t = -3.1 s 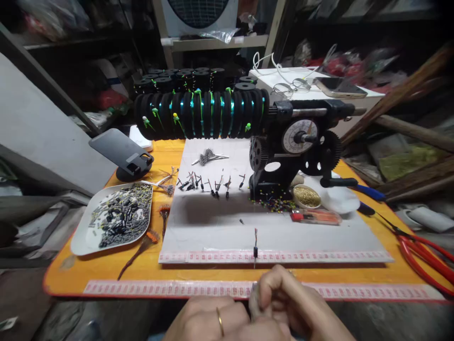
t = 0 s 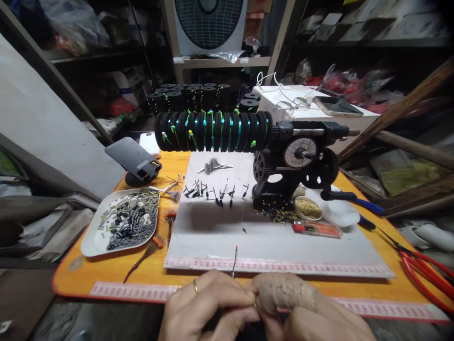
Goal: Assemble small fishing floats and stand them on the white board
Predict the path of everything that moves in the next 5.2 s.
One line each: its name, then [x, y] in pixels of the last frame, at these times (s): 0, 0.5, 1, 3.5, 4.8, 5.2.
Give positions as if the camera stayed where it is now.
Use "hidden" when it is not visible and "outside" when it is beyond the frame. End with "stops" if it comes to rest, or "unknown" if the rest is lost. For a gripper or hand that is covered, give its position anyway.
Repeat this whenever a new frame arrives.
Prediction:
small black fishing float with thin stem: hidden hidden [228, 265] [244, 276] [246, 263] [256, 241]

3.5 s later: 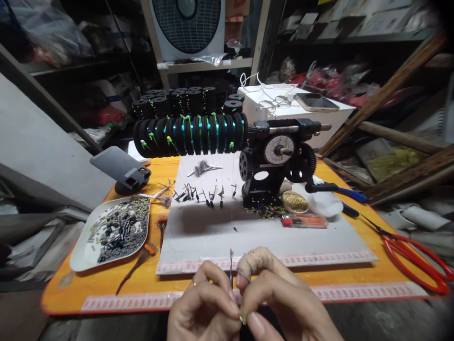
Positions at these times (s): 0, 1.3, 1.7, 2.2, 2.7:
small black fishing float with thin stem: [231, 275] [233, 261] [246, 239] [237, 233] [237, 234]

